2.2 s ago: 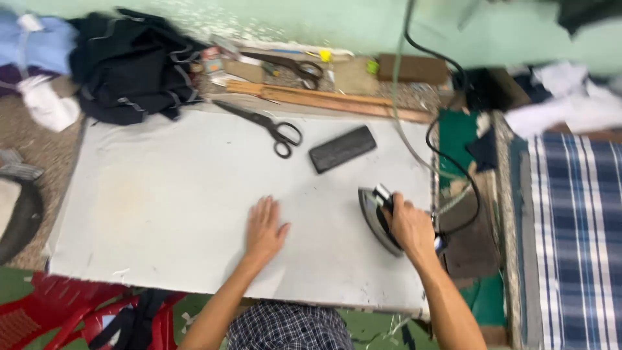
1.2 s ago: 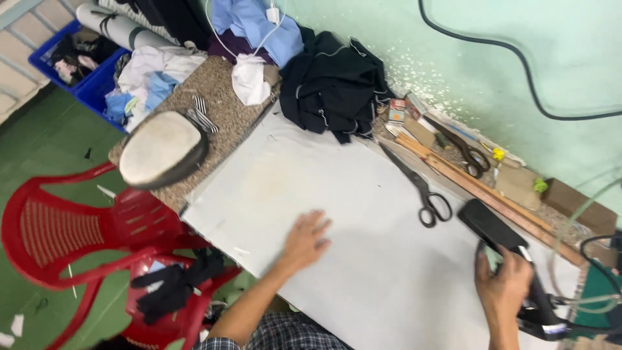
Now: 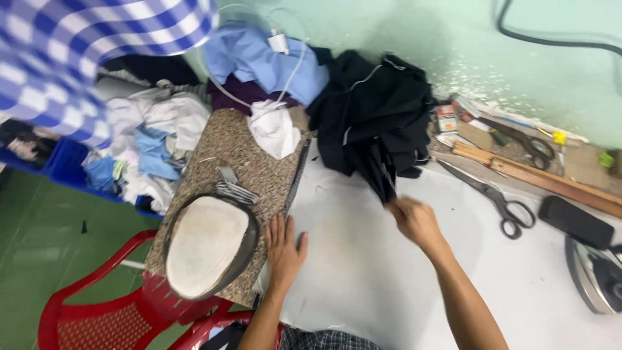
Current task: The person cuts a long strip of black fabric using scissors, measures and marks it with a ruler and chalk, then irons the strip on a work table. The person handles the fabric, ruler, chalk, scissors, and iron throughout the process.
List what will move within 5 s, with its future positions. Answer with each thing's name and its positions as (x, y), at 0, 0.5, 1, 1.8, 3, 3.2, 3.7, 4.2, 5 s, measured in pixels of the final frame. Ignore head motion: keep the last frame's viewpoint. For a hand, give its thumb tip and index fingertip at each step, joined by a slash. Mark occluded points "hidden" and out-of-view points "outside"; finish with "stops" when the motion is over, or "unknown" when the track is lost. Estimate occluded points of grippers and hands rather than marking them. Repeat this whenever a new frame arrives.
long black fabric strip: hidden (388, 215) (388, 215) (388, 215) (388, 215) (388, 215) (335, 231) (421, 292) (540, 343)
large black fabric piece with white edging: (379, 131) (495, 317) (480, 300) (457, 291) (243, 165) (245, 171) (241, 177) stops
black fabric piece with white edging: hidden (399, 149) (399, 149) (399, 149) (422, 184) (597, 280) (305, 115) stops
left hand: (306, 234)/(290, 218) (333, 230)/(323, 213) (390, 224)/(405, 216) (347, 284)/(344, 258) (276, 216)/(251, 193) (285, 227)/(264, 212) (332, 275)/(330, 259) (405, 301)/(404, 277) (480, 303)/(477, 303)
right hand: (389, 207)/(392, 210) outside (458, 309)/(503, 304) (498, 303)/(507, 304) (497, 219)/(503, 214) outside (363, 245)/(352, 236) (452, 327)/(453, 317) outside

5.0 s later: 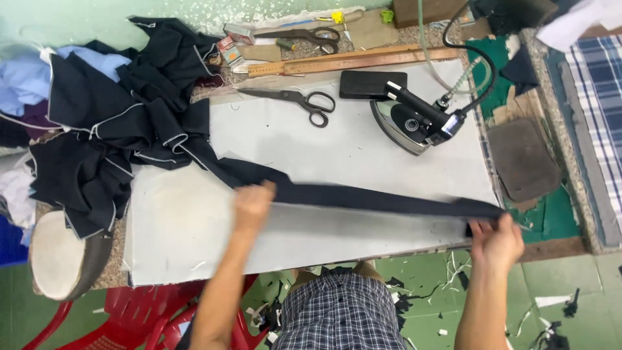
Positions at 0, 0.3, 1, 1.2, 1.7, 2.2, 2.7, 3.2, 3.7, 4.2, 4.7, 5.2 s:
large tailor's scissors: (294, 98) (294, 98) (294, 98) (294, 98) (294, 98) (288, 97) (384, 186) (423, 281) (419, 263) (412, 253) (415, 251) (410, 235)
long black fabric strip: (340, 197) (286, 175) (277, 208) stops
left hand: (265, 187)/(267, 188) (120, 190)/(130, 175) (262, 227)/(249, 206) (265, 224)/(254, 206) (275, 223)/(259, 204) (296, 222)/(275, 212) (303, 221)/(283, 210) (390, 226)/(385, 206) (399, 213)/(401, 213) stops
right hand: (505, 215)/(504, 215) (440, 177)/(437, 185) (384, 219)/(389, 202) (385, 225)/(398, 208) (420, 173)/(419, 164) (311, 114)/(303, 102) (387, 226)/(386, 211) (431, 313)/(416, 310) (425, 295)/(410, 295) (412, 284)/(405, 288) (419, 282)/(407, 285) (409, 264)/(404, 272)

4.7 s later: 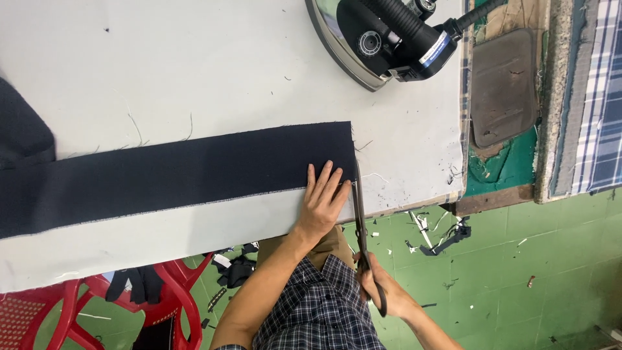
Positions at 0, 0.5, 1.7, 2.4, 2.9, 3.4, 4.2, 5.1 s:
large tailor's scissors: (362, 235) (358, 216) (436, 173) (476, 124) (460, 119) (362, 133) (179, 51) (181, 58)
long black fabric strip: (175, 174) (175, 174) (175, 174) (175, 174) (207, 174) (251, 173) (201, 186) (201, 186)
left hand: (346, 184)/(348, 183) (346, 186)/(348, 184) (381, 215)/(382, 213) (334, 229)/(312, 234) (353, 181)/(298, 186) (138, 200)/(111, 201) (105, 209)/(71, 195) outside
right hand: (363, 273)/(350, 262) (353, 252)/(347, 249) (444, 209)/(445, 194) (504, 151)/(492, 129) (483, 149)/(478, 130) (383, 170)/(387, 146) (230, 89)/(212, 70) (310, 199)/(329, 178)

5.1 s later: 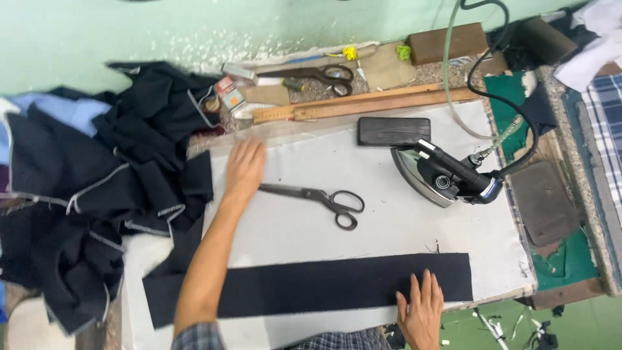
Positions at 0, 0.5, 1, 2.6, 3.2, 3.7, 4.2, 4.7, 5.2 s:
light wooden ruler: (345, 103) (334, 97) (242, 146) outside outside outside outside stops
blue tailor's chalk: hidden hidden hidden hidden outside outside (393, 332) (404, 331) (417, 333)
left hand: (262, 152)/(263, 145) (255, 126)/(254, 121) (213, 242)/(207, 228) outside outside outside outside/(226, 343) stops
right hand: (399, 294)/(413, 276) (406, 315)/(424, 301) (484, 172)/(491, 159) (505, 135)/(510, 133) outside outside (387, 336)/(392, 330) (401, 334)/(405, 327) (413, 335)/(418, 330)

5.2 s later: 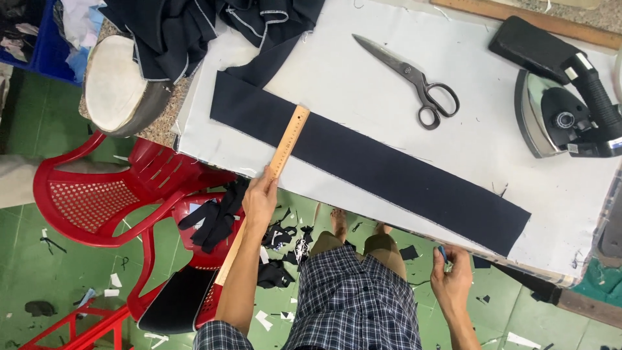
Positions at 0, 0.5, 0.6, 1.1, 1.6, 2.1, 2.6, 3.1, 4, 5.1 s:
light wooden ruler: (261, 197) (273, 205) (304, 218) (446, 281) (442, 276) (448, 279) (473, 294) (471, 291) (439, 304) (451, 198)
blue tailor's chalk: (442, 254) (485, 264) (511, 262) (550, 241) (554, 240) (554, 239) (559, 241) (560, 241) (562, 196) outside
left hand: (275, 181)/(267, 166) (280, 192)/(275, 180) (310, 210)/(303, 198) (458, 267)/(451, 252) (455, 265)/(446, 249) (459, 268)/(452, 252) (488, 282)/(480, 266) (486, 281)/(478, 265) (443, 307)/(442, 302) (450, 195)/(452, 198)
right hand: (437, 253)/(444, 252) (480, 262)/(487, 263) (506, 260)/(512, 261) (543, 243)/(548, 240) (547, 239)/(552, 238) (549, 239)/(553, 239) (555, 240)/(560, 240) (556, 240)/(560, 240) (557, 196)/(565, 190) (619, 197)/(619, 184)

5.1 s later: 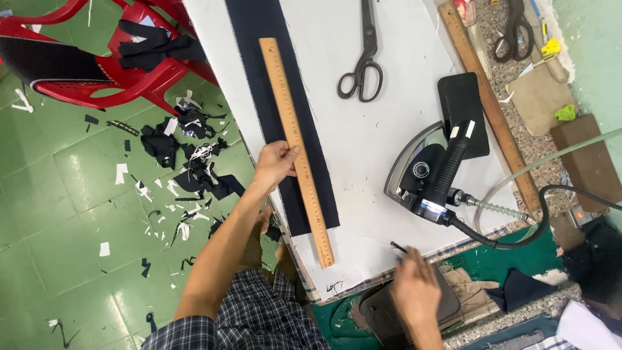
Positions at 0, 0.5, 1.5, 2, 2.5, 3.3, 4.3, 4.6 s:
large tailor's scissors: (367, 49) (367, 49) (367, 49) (367, 49) (367, 49) (367, 49) (345, 150) (379, 279)
light wooden ruler: (296, 153) (312, 150) (310, 146) (309, 145) (310, 148) outside outside hidden
blue tailor's chalk: (399, 260) (386, 261) (322, 120) (317, 119) (380, 278) (359, 126) stops
left hand: (298, 148)/(299, 154) (313, 142)/(304, 155) (312, 145)/(311, 153) (313, 147)/(311, 153) (315, 142)/(309, 154) outside (280, 52)/(272, 20) (311, 214)/(304, 182)
right hand: (395, 258)/(405, 251) (386, 264)/(387, 258) (324, 127)/(326, 114) (319, 126)/(319, 116) (379, 290)/(381, 276) (365, 133)/(378, 126) (319, 194)/(332, 171) (365, 321)/(360, 303)

